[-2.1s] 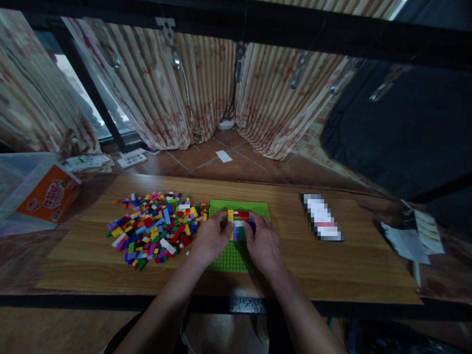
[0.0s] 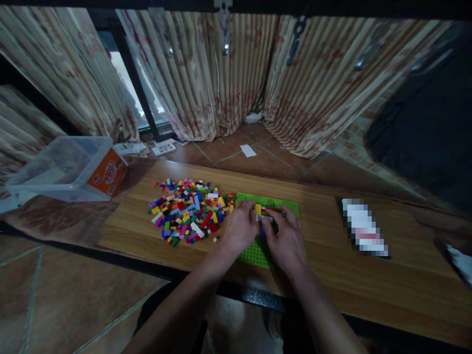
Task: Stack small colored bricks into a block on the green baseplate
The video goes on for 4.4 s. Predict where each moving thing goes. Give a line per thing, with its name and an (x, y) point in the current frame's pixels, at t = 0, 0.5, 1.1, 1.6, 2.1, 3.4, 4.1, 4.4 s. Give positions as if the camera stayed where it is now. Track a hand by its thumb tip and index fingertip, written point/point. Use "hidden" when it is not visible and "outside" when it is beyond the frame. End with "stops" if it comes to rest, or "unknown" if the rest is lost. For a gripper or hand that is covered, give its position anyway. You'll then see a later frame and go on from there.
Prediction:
red brick: hidden hidden hidden (211, 225) (231, 213) (271, 210) stops
left hand: (253, 211)/(256, 203) (250, 210)/(254, 202) (209, 233)/(217, 225) (210, 229)/(212, 227) (244, 219)/(243, 217) (257, 216)/(258, 216) (257, 217)/(260, 218) (258, 218)/(261, 219)
right hand: (264, 220)/(265, 212) (266, 221)/(267, 214) (266, 219)/(271, 216) (296, 209)/(289, 211) (281, 214)/(274, 210) (269, 212)/(267, 208) (270, 212)/(266, 207) (274, 212)/(265, 207)

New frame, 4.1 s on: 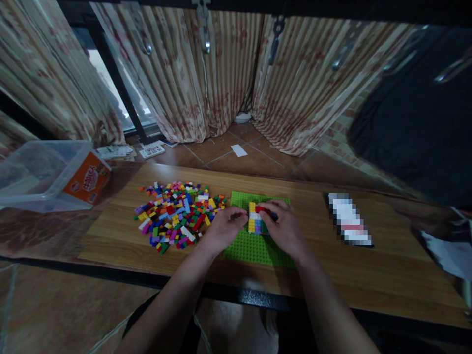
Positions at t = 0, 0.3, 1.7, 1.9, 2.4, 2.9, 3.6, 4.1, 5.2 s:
long light blue brick: (187, 206) (187, 206) (187, 206) (187, 206) (187, 206) (187, 206) (209, 209) (229, 213) (288, 200)
dark blue brick: hidden hidden hidden hidden hidden hidden hidden (227, 199) (235, 210)
left hand: (248, 217)/(251, 219) (249, 218)/(252, 219) (260, 227)/(258, 209) (257, 226)/(257, 209) (260, 227)/(258, 210) (227, 202)/(230, 196) (187, 199)/(189, 193) (226, 200)/(228, 194) (243, 201)/(241, 202)
right hand: (261, 211)/(257, 207) (265, 211)/(256, 207) (264, 208)/(262, 210) (263, 208)/(262, 210) (263, 209)/(264, 211) (263, 211)/(264, 211) (268, 206)/(267, 209) (275, 200)/(271, 199) (290, 205)/(286, 196)

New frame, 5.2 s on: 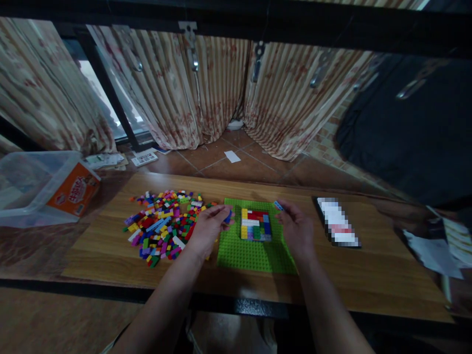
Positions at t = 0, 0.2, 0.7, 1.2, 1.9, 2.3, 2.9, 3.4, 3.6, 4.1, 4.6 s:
long light blue brick: (279, 206) (275, 210) (273, 212) (267, 211) (257, 212) stops
dark blue brick: (228, 217) (230, 218) (231, 218) (233, 218) hidden hidden hidden hidden hidden (252, 226) (271, 214)
left hand: (234, 208)/(234, 209) (237, 209)/(236, 210) (238, 209)/(238, 210) (239, 211)/(238, 211) (239, 214)/(240, 212) (238, 216)/(242, 210) (241, 223)/(250, 211) (241, 226)/(249, 212) (238, 216)/(240, 208) (255, 216)/(257, 214) (241, 211)/(240, 206)
right hand: (281, 210)/(277, 201) (277, 213)/(273, 205) (275, 214)/(270, 208) (275, 214)/(267, 210) (264, 213)/(259, 207) (261, 213)/(255, 206) (262, 212)/(253, 207) (261, 213)/(254, 208) (271, 210)/(267, 200) (247, 232)/(243, 222) (276, 217)/(272, 211)

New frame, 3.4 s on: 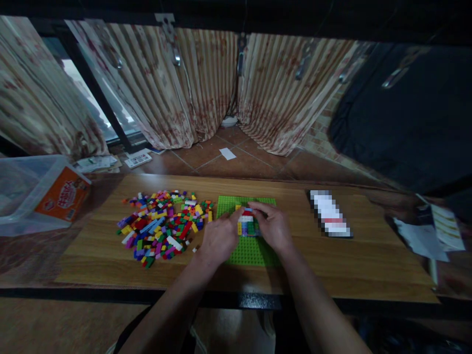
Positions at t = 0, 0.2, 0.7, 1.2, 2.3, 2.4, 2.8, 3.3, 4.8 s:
dark blue brick: hidden hidden (245, 222) (264, 210) (255, 213) (254, 213) (257, 214) (257, 215) (253, 214)
left hand: (234, 223)/(242, 209) (231, 213)/(233, 205) (247, 212)/(249, 211) (234, 209)/(234, 203) (237, 214)/(238, 206) (241, 217)/(243, 207) (254, 226)/(254, 211) (255, 227)/(253, 213) (246, 217)/(245, 206)
right hand: (254, 210)/(247, 205) (264, 206)/(260, 196) (240, 229)/(235, 220) (269, 213)/(264, 206) (258, 215)/(256, 210) (258, 216)/(257, 209) (263, 208)/(261, 206) (259, 209)/(257, 208) (257, 207)/(255, 210)

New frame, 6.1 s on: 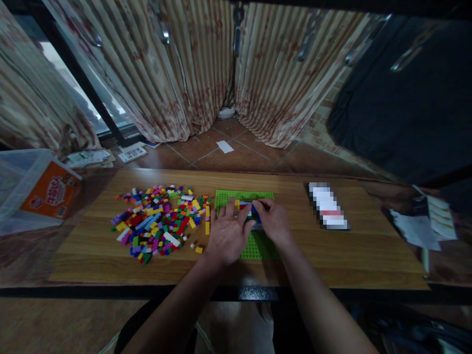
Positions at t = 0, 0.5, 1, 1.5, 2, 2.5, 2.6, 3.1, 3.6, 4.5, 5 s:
long white brick: (172, 239) (172, 239) (172, 239) (172, 239) (172, 239) (172, 239) (172, 239) (172, 239) (180, 224) (255, 210) (262, 212)
left hand: (251, 222)/(250, 206) (254, 223)/(251, 207) (220, 193)/(220, 185) (202, 191)/(203, 186) (210, 197)/(212, 190) (176, 188)/(177, 181) (169, 187)/(169, 180) (139, 189)/(141, 182) (142, 190)/(143, 186) (237, 207)/(241, 209) (230, 207)/(234, 205)
right hand: (255, 201)/(253, 204) (257, 200)/(254, 205) (278, 191)/(267, 194) (270, 195)/(268, 194) (245, 207)/(255, 198) (244, 210)/(248, 199) (232, 218)/(230, 210) (173, 252)/(171, 242) (188, 229)/(179, 221) (259, 216)/(257, 212) (266, 216)/(264, 214)

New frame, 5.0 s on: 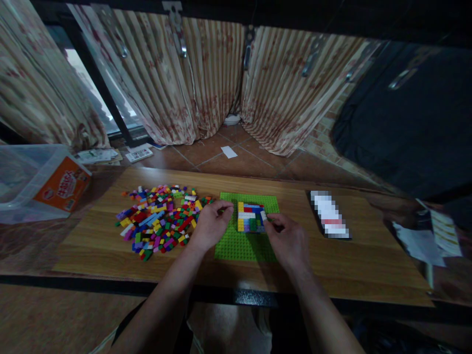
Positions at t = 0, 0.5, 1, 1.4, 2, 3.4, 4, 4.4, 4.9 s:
long white brick: (263, 216) (258, 220) (258, 222) (258, 223) (258, 224) (257, 224) (257, 224) (257, 224) hidden
long red brick: hidden hidden hidden hidden hidden hidden hidden (189, 221) (252, 209)
left hand: (232, 209)/(236, 208) (236, 212)/(240, 213) (236, 213)/(240, 215) (237, 215)/(241, 213) (238, 217)/(242, 216) (150, 186)/(152, 183) (163, 190)/(163, 187) (168, 190)/(166, 188) (211, 200)/(211, 198)
right hand: (267, 220)/(265, 219) (258, 222)/(257, 220) (271, 215)/(269, 212) (261, 214)/(268, 208) (260, 215)/(267, 207) (196, 249)/(190, 245) (188, 227)/(180, 222) (187, 223)/(183, 222) (249, 212)/(251, 212)

